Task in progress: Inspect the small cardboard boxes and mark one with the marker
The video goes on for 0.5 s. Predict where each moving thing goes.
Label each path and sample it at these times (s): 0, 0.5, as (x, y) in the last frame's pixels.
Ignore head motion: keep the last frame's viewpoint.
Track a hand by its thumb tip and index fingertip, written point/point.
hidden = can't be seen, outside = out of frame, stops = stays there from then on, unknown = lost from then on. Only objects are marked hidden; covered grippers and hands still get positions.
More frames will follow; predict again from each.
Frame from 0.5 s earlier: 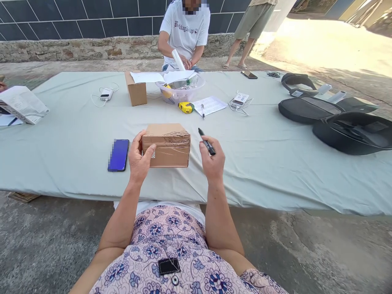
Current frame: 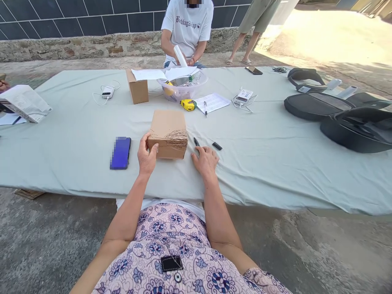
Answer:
left hand: (157, 143)/(150, 133) (137, 147)/(133, 134)

